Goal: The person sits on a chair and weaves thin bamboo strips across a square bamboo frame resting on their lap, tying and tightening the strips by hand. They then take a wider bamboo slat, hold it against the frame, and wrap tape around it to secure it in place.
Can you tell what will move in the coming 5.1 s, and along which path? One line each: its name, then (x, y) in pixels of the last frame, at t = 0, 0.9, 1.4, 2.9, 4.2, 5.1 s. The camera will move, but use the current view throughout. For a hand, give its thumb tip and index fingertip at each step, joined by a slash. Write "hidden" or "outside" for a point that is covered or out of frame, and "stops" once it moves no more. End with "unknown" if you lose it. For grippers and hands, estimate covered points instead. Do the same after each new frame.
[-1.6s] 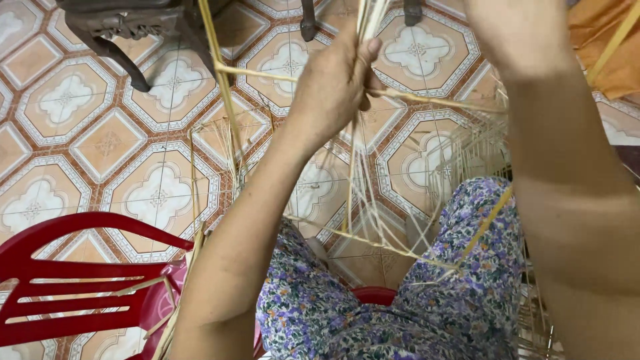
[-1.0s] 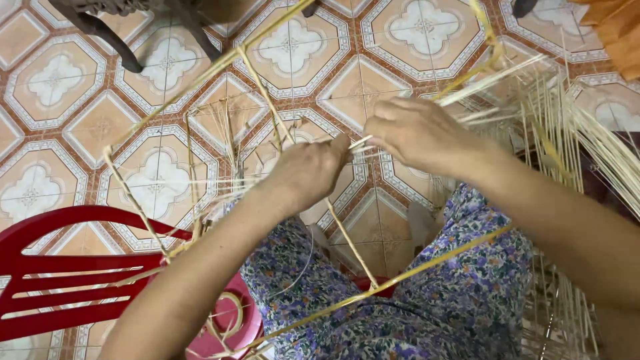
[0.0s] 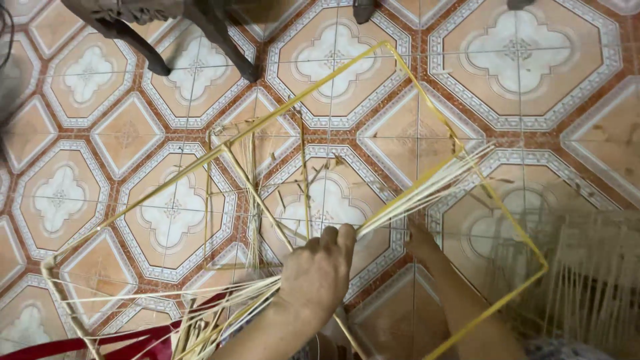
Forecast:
rectangular frame with yellow-taped edges and a bundle of thin strips: (305, 265) (324, 290) (353, 323) (371, 331) (368, 323) (374, 333)
short tying strip: hidden hidden (429, 337) (416, 309) (422, 313) (418, 329)
left hand: (333, 253)/(336, 244) (355, 279)/(360, 265) (389, 317)/(391, 311) (409, 314)/(421, 308) (423, 303)/(424, 293) outside
right hand: (403, 243)/(409, 217) (620, 233)/(612, 231) outside/(451, 347) (429, 307)/(428, 299) (427, 325)/(426, 321) (446, 299)/(445, 294)

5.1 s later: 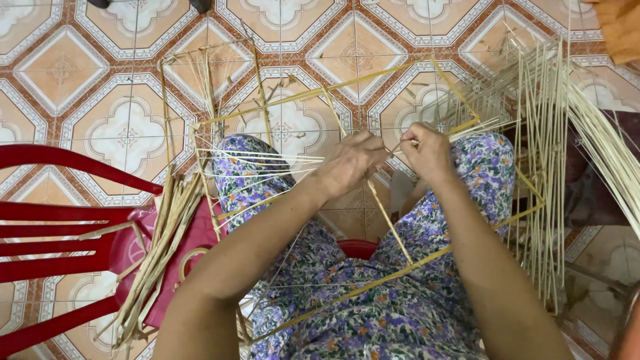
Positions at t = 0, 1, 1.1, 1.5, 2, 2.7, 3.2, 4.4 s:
rectangular frame with yellow-taped edges and a bundle of thin strips: (362, 168) (351, 175) (354, 172) (344, 163) (344, 147) (324, 147) (310, 93) outside
short tying strip: (393, 151) (386, 158) (386, 158) (378, 145) (378, 148) (360, 151) (328, 101) (307, 37)
left hand: (378, 170)/(387, 160) (376, 316)/(369, 274) (372, 310)/(374, 281) (363, 275)/(384, 253) (349, 233)/(354, 209) (321, 194)/(315, 192) (420, 190)/(396, 170) (317, 124)/(317, 122)
right hand: (407, 140)/(405, 137) (479, 138)/(496, 120) (502, 129)/(508, 125) (510, 129)/(503, 128) (521, 173)/(501, 162) (523, 172)/(507, 170) (451, 169)/(436, 162) (507, 176)/(520, 175)

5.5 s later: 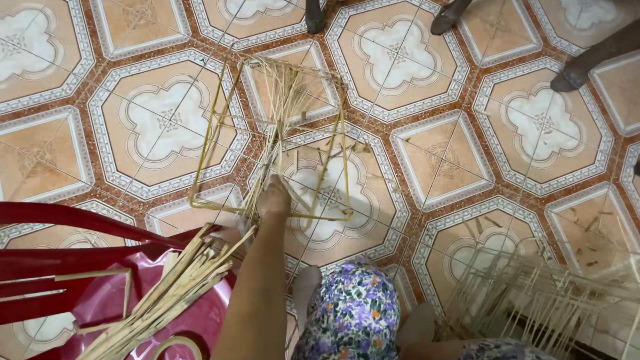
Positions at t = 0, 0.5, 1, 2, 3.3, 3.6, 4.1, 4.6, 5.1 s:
rectangular frame with yellow-taped edges and a bundle of thin strips: (278, 130) (265, 148) (267, 170) stops
left hand: (277, 186)/(274, 184) (345, 177)/(337, 164) (579, 327)/(538, 318) outside (482, 281)/(487, 256) (466, 268)/(468, 242) (498, 289)/(502, 257) outside outside
right hand: (568, 329)/(567, 326) outside/(554, 358) outside outside outside outside outside outside outside/(535, 356)

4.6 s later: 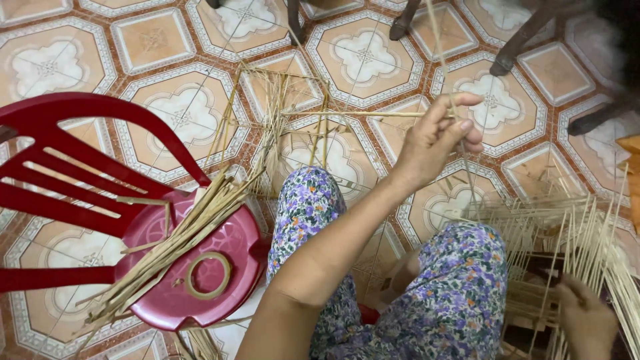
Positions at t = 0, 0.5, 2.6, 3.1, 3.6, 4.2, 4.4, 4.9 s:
thin pale rectangular frame with crossbars: (450, 125) (459, 166) (415, 174) (399, 233) (384, 224) (386, 224) stops
roll of yellow tape: (207, 275) (207, 275) (207, 275) (207, 275) (203, 259) (196, 174) (346, 169) (420, 203)
left hand: (466, 121)/(475, 99) (551, 219)/(562, 214) outside/(232, 18) (242, 175)/(254, 175) (211, 261)/(201, 255) (203, 197)/(202, 187) (322, 184)/(328, 177) (387, 214)/(397, 202)
right hand: (560, 289)/(565, 279) (457, 181)/(443, 148) unknown

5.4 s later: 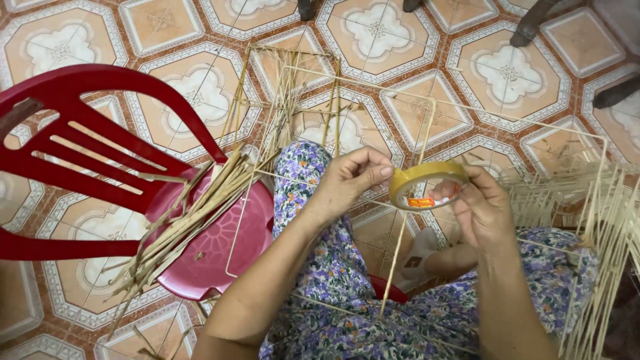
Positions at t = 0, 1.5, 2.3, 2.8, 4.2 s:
thin pale rectangular frame with crossbars: (407, 212) (407, 213) (410, 216) (388, 217) (393, 215)
roll of yellow tape: (428, 186) (292, 190) (316, 186) outside (599, 281)
left hand: (386, 169)/(389, 168) (244, 160)/(249, 166) (252, 164)/(262, 172) (250, 165)/(254, 174) (369, 206)/(377, 195)
right hand: (468, 186)/(457, 172) (301, 182)/(292, 173) (321, 177)/(309, 172) (618, 280)/(606, 264) (580, 275)/(584, 275)

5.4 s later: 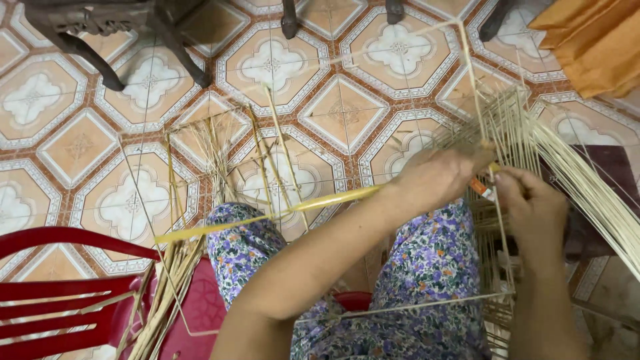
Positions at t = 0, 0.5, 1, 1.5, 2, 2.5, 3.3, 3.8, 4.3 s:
thin pale rectangular frame with crossbars: (320, 200) (397, 203) (363, 249) (340, 230) (332, 226) (330, 224) (337, 225) (331, 223) (303, 215)
roll of yellow tape: (492, 182) (529, 209) (457, 254) (395, 236) (377, 239) (412, 257) (489, 239) (475, 236) (451, 216)
left hand: (463, 174)/(481, 156) (445, 232)/(459, 239) (380, 258)/(398, 256) (350, 243)/(354, 233) (343, 233)/(345, 228) (347, 237)/(350, 227) (352, 238)/(352, 232) (382, 236)/(407, 223) (429, 215)/(416, 222)
right hand: (501, 178)/(501, 170) (530, 279)/(551, 241) (454, 300)/(468, 276) (381, 258)/(393, 250) (368, 252)/(377, 243) (419, 282)/(416, 268) (469, 241)/(488, 240) (450, 232)/(476, 236) (471, 215)/(472, 227)

